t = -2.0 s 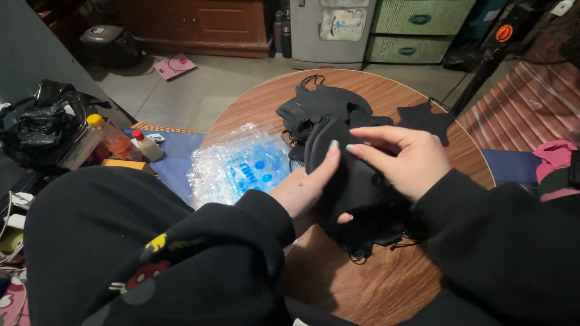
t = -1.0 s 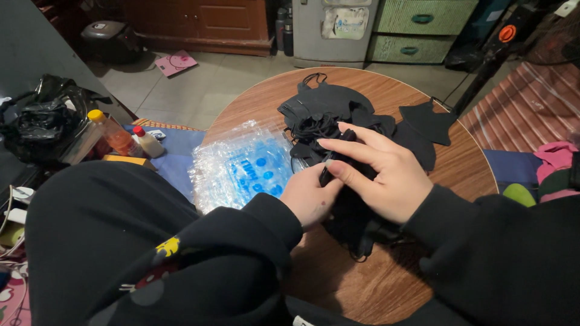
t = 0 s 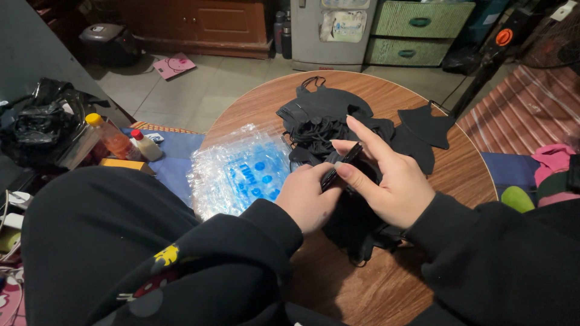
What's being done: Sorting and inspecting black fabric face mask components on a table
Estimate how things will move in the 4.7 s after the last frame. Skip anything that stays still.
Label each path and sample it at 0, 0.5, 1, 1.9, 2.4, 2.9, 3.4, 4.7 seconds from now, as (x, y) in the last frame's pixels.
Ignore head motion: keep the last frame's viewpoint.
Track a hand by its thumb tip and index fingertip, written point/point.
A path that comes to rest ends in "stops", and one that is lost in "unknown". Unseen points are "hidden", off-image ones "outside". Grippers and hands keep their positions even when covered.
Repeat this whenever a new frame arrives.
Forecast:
stack of black face masks: (343, 173) (343, 174) (343, 174) (313, 158) (323, 170) (328, 175) (339, 181) (339, 174)
black face mask: hidden hidden hidden (378, 176) (399, 144) (357, 172) (353, 183) hidden
left hand: (340, 183)/(339, 187) (338, 182)/(337, 187) (340, 182)/(334, 192) (317, 137)/(319, 172) (318, 139)/(336, 167) (348, 132)/(357, 166) (372, 156)/(366, 181) (351, 161)/(342, 194)
right hand: (343, 168)/(350, 117) (342, 168)/(348, 121) (342, 169)/(347, 124) (388, 153)/(398, 149) (419, 108)/(424, 116) (360, 141)/(362, 128) (359, 145)/(355, 135) (348, 171)/(345, 129)

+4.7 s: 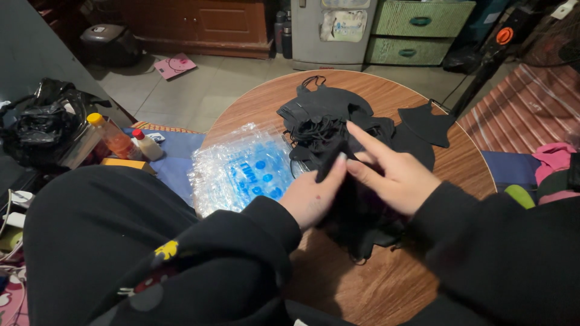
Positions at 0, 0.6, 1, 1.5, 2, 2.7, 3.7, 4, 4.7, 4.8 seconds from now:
stack of black face masks: (339, 172) (314, 158) (317, 159) (316, 161) (321, 168) (338, 180) (339, 172) (319, 161) (314, 158) (314, 158)
black face mask: hidden (377, 172) (379, 170) (389, 138) (357, 174) (350, 182) hidden hidden hidden hidden
left hand: (351, 158)/(342, 192) (316, 124)/(318, 163) (318, 127)/(318, 165) (304, 129)/(326, 165) (348, 132)/(346, 172) (366, 167)/(357, 185) (350, 170)/(342, 196) (333, 129)/(328, 170) (310, 131)/(319, 165) (310, 131)/(317, 166)
right hand: (349, 169)/(345, 127) (372, 185)/(389, 150) (374, 182)/(393, 144) (407, 120)/(412, 118) (359, 153)/(361, 132) (354, 157)/(351, 141) (342, 163)/(338, 130) (358, 171)/(361, 153) (364, 193)/(382, 158) (367, 185)/(385, 154)

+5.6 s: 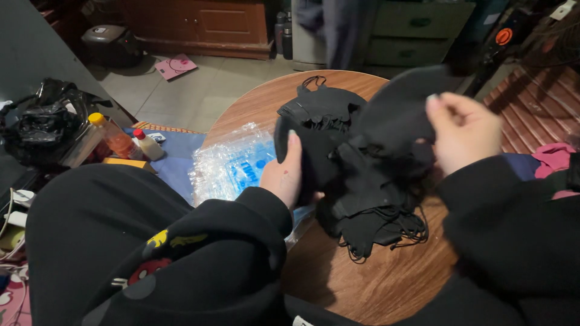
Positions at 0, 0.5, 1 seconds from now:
stack of black face masks: (310, 158) (318, 166) (326, 170)
black face mask: (401, 113) (354, 163) (353, 178)
left hand: (293, 129)/(316, 158) (328, 127)/(340, 164) (351, 138)/(364, 159)
right hand: (430, 102)/(434, 98) (363, 141)/(371, 124) (356, 148)/(358, 135)

